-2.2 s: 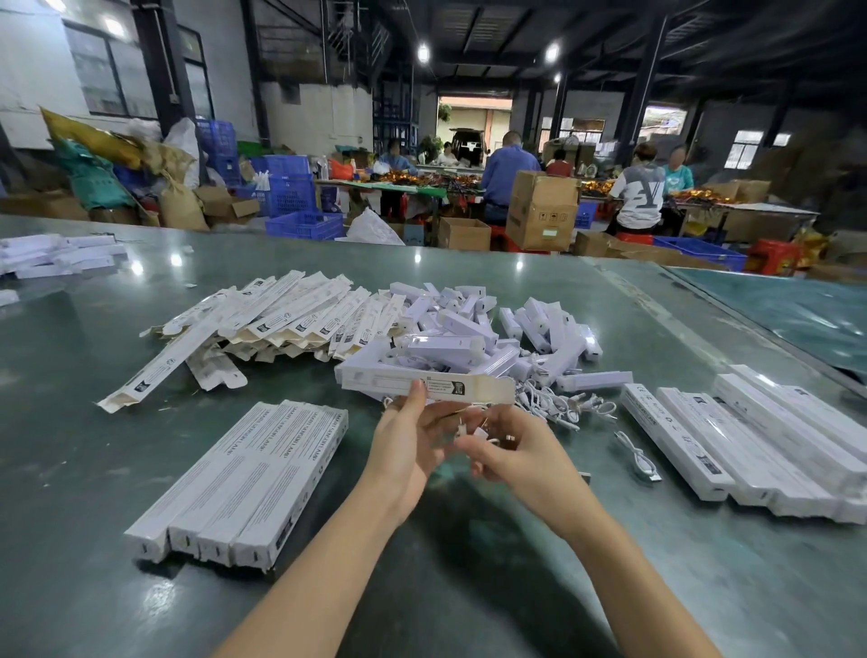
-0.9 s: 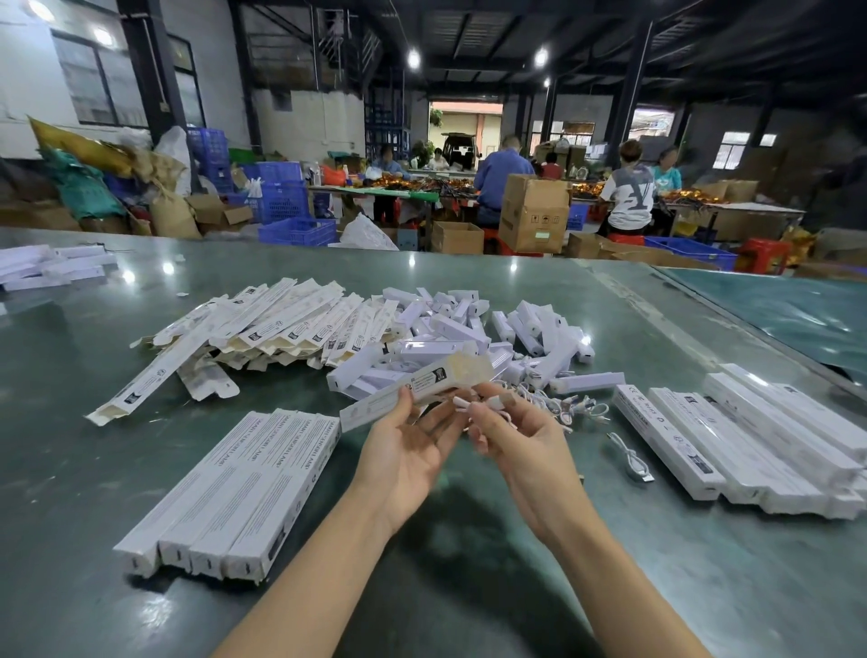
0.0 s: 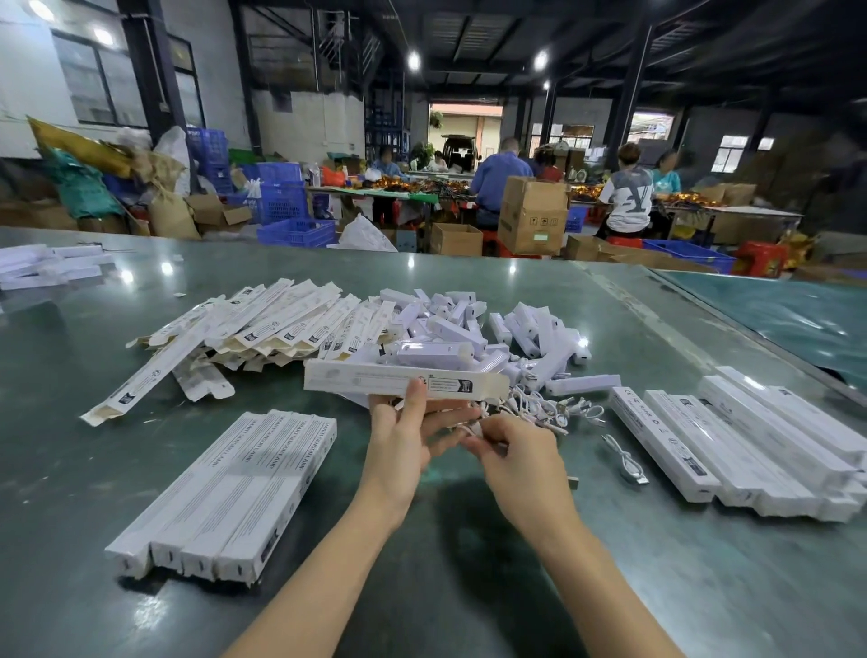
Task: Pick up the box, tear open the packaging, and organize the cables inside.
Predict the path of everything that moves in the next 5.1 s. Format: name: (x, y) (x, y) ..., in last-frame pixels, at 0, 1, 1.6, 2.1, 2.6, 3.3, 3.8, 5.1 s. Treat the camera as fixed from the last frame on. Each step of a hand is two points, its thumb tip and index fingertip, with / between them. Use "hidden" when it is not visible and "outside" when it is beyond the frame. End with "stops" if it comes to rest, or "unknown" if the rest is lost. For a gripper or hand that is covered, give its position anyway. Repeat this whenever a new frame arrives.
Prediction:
long white printed carton: (404, 381) (405, 381) (416, 385) (418, 385) (391, 373) (368, 356) (373, 370) (383, 379)
coiled white USB cable: (471, 427) (486, 412) (494, 406) (506, 401) (480, 411) (494, 381) (480, 386) (459, 415)
left hand: (418, 372)/(434, 379) (410, 372)/(431, 372) (416, 377)/(448, 379) (421, 377)/(457, 381) (392, 361)/(427, 368) (362, 354)/(389, 355) (376, 364)/(387, 373) (392, 377)/(395, 364)
right hand: (462, 433)/(472, 445) (499, 397)/(498, 397) (505, 391)/(513, 410) (502, 396)/(515, 396) (484, 418)/(480, 412) (506, 393)/(499, 394) (495, 394)/(495, 391) (458, 421)/(458, 426)

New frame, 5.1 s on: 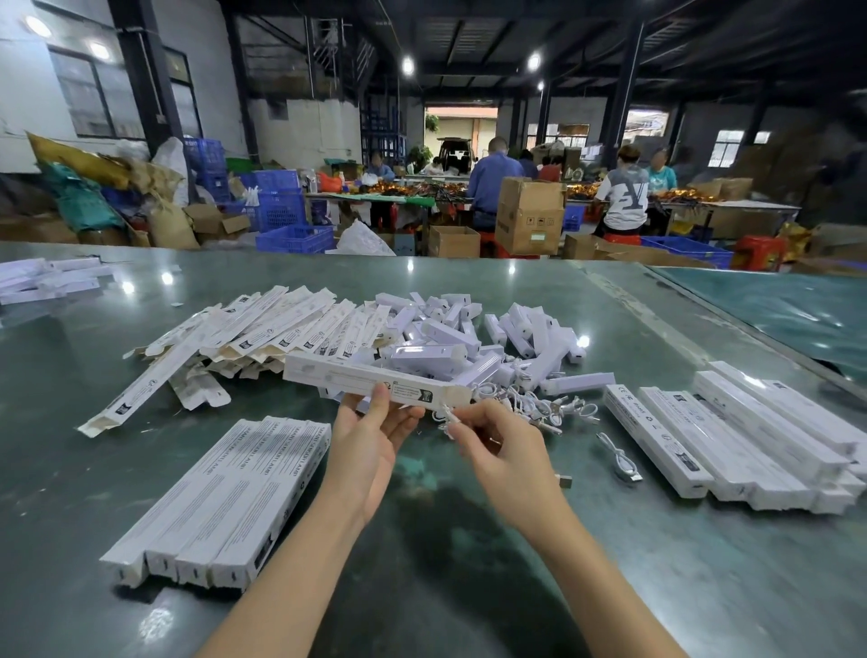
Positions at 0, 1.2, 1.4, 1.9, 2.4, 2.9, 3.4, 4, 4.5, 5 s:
long white printed carton: (375, 383) (380, 384) (369, 380) (370, 384) (380, 385) (393, 388) (399, 392) (389, 391) (400, 396) (400, 392)
coiled white USB cable: (451, 417) (410, 456) (417, 454) (460, 406) (460, 405) hidden hidden hidden hidden hidden
left hand: (384, 381)/(387, 367) (386, 380)/(405, 369) (375, 377)/(391, 366) (377, 382)/(383, 373) (387, 386)/(392, 375) (405, 390)/(416, 376) (418, 394)/(434, 384) (411, 388)/(431, 385) (418, 397)/(434, 393) (419, 390)/(442, 387)
right hand: (450, 423)/(450, 427) (437, 471)/(416, 462) (437, 460)/(421, 453) (472, 417)/(467, 410) (468, 411)/(463, 408) (474, 412)/(473, 403) (475, 406)/(481, 400) (472, 423)/(457, 401) (474, 420)/(479, 416) (467, 415)/(467, 411)

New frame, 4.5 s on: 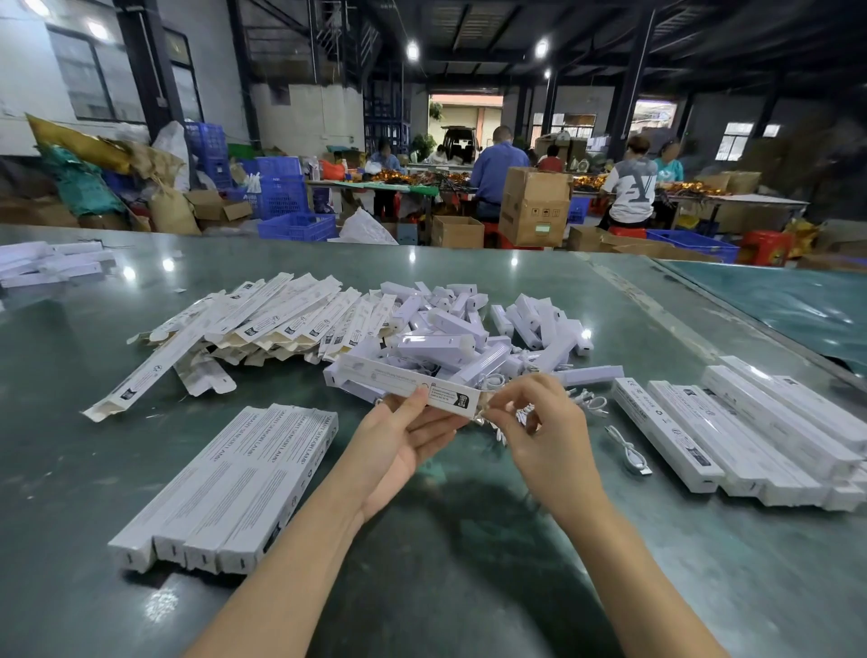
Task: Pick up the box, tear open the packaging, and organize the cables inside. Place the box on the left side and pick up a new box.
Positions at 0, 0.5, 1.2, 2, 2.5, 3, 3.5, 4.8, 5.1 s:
long white printed carton: (409, 385) (408, 382) (402, 375) (417, 382) (410, 393) (435, 397) (290, 478) (283, 487) (283, 487)
long white printed carton: hidden hidden hidden hidden hidden hidden hidden (358, 318) (319, 309)
left hand: (428, 387)/(444, 384) (429, 380)/(451, 377) (425, 374)/(442, 369) (435, 392)/(448, 380) (430, 393)/(431, 381) (445, 397)/(438, 410) (308, 468)/(323, 415) (342, 341)/(339, 347) (326, 338)/(327, 341)
right hand: (484, 411)/(490, 407) (478, 406)/(479, 402) (482, 392)/(481, 374) (487, 423)/(484, 396) (435, 439)/(426, 437) (462, 421)/(458, 409) (460, 433)/(450, 419) (455, 434)/(441, 432) (453, 432)/(439, 429)

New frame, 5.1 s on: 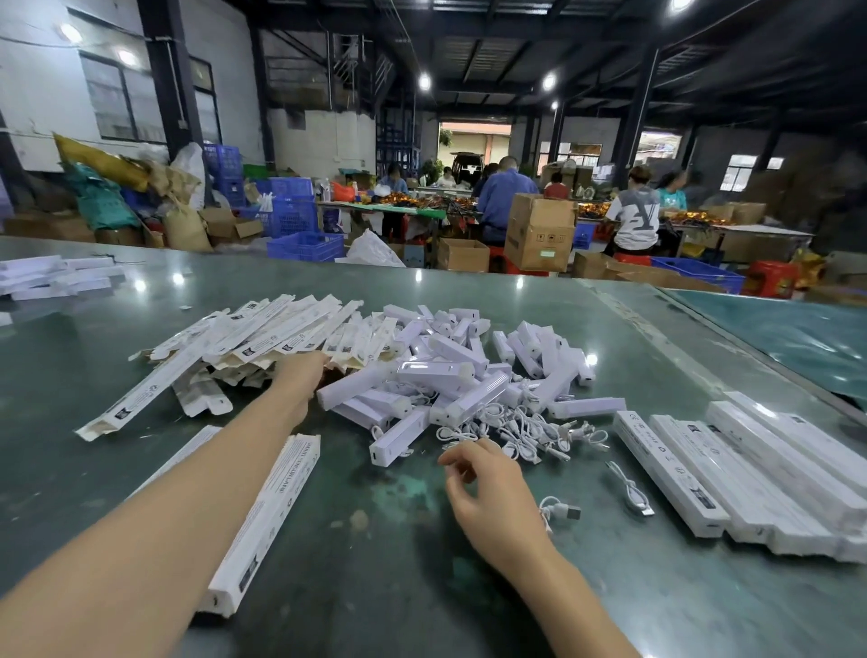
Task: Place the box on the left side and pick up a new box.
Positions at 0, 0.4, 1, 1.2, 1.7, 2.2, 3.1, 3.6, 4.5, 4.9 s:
long white printed carton: (320, 331) (311, 348) (481, 397) (464, 385) (494, 372) (447, 376) (400, 401) (394, 397) (402, 390) (410, 354)
left hand: (325, 361)/(326, 364) (332, 346)/(339, 352) (445, 429)/(446, 451) (479, 391)/(454, 392) (494, 398)/(485, 362) (427, 389)/(431, 311) (433, 412)/(440, 402) (427, 411)/(430, 399) (433, 413)/(437, 401) (432, 407)/(425, 387)
right hand: (449, 463)/(435, 459) (452, 459)/(440, 456) (488, 421)/(472, 408) (481, 421)/(467, 400) (467, 450)/(463, 436) (485, 414)/(487, 398) (470, 454)/(470, 451) (466, 441)/(467, 429) (467, 453)/(462, 441) (457, 450)/(465, 418)

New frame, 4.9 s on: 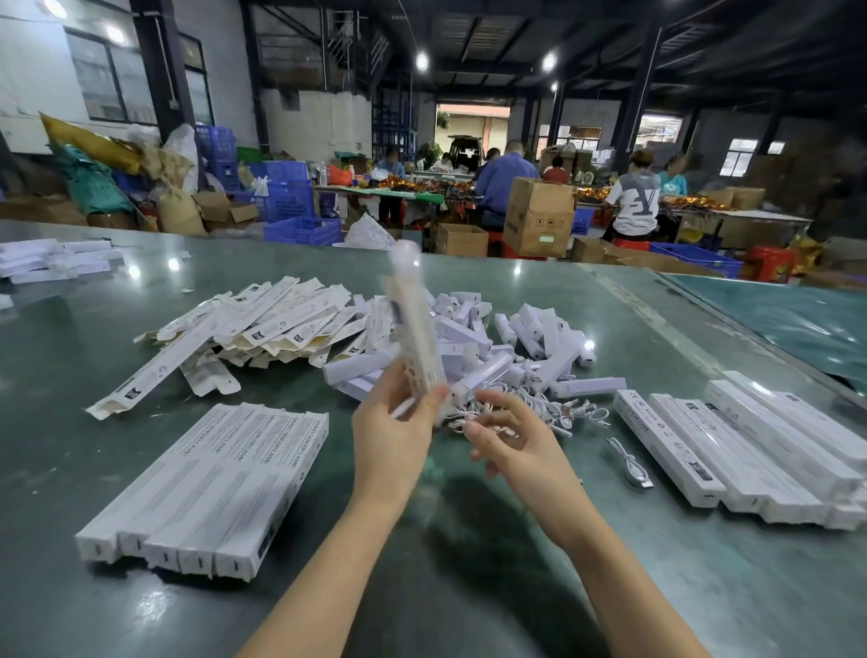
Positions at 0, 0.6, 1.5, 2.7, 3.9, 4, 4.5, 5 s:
long white printed carton: (417, 332) (470, 361) (327, 368) (365, 374) (405, 375) (402, 385) (391, 387) (386, 391)
coiled white USB cable: hidden hidden hidden hidden hidden (544, 491) (508, 466) (474, 463)
white plastic light bar: (482, 376) (471, 377) (458, 379) (452, 377) hidden hidden hidden hidden
left hand: (439, 384)/(433, 364) (440, 371)/(441, 391) (365, 367)/(369, 381) (383, 361)/(402, 388) (445, 384)/(456, 400) (431, 382)/(439, 398) (421, 384)/(433, 399) (407, 380)/(436, 399)
right hand: (464, 426)/(471, 395) (486, 397)/(520, 371) (474, 384)/(452, 369) (501, 385)/(500, 372) (457, 409)/(450, 419) (506, 377)/(506, 410) (509, 458)/(512, 446) (477, 469)/(477, 466)

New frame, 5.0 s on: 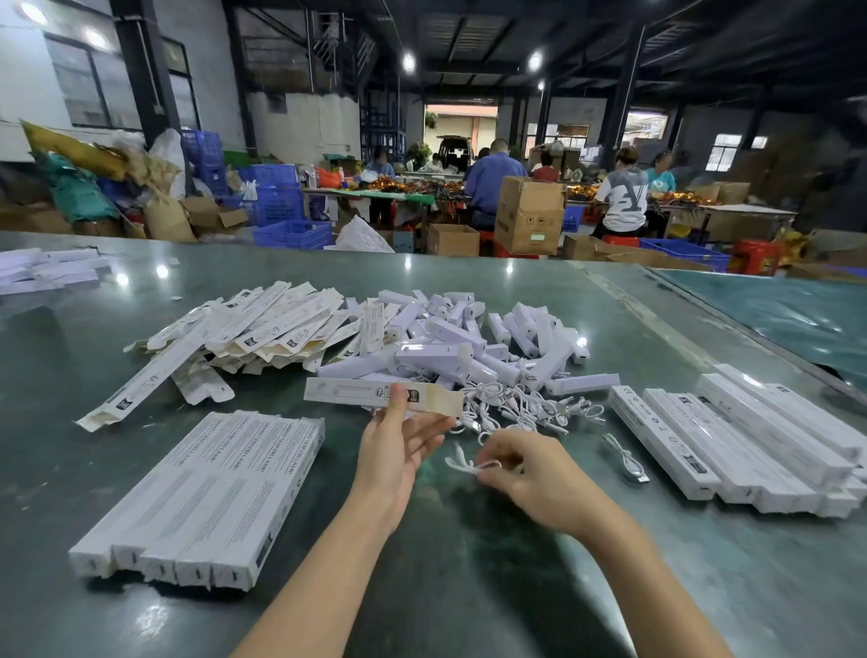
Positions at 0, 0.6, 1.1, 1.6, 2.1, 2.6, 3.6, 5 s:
long white printed carton: (382, 395) (399, 400) (366, 371) (365, 378) (395, 386) (404, 385) (417, 385) (424, 394)
coiled white USB cable: (471, 464) (484, 432) (495, 394) (442, 405) (460, 404) hidden hidden hidden
left hand: (403, 383)/(432, 401) (419, 390)/(448, 407) (353, 362)/(388, 360) (379, 365)/(416, 376) (418, 379)/(441, 393) (434, 383)/(462, 392) (447, 388)/(477, 399) (447, 390)/(485, 403)
right hand: (475, 470)/(475, 467) (492, 430)/(497, 443) (504, 396)/(508, 395) (457, 413)/(450, 402) (475, 418)/(471, 409) (476, 421)/(476, 425) (474, 416)/(473, 421) (481, 424)/(493, 388)

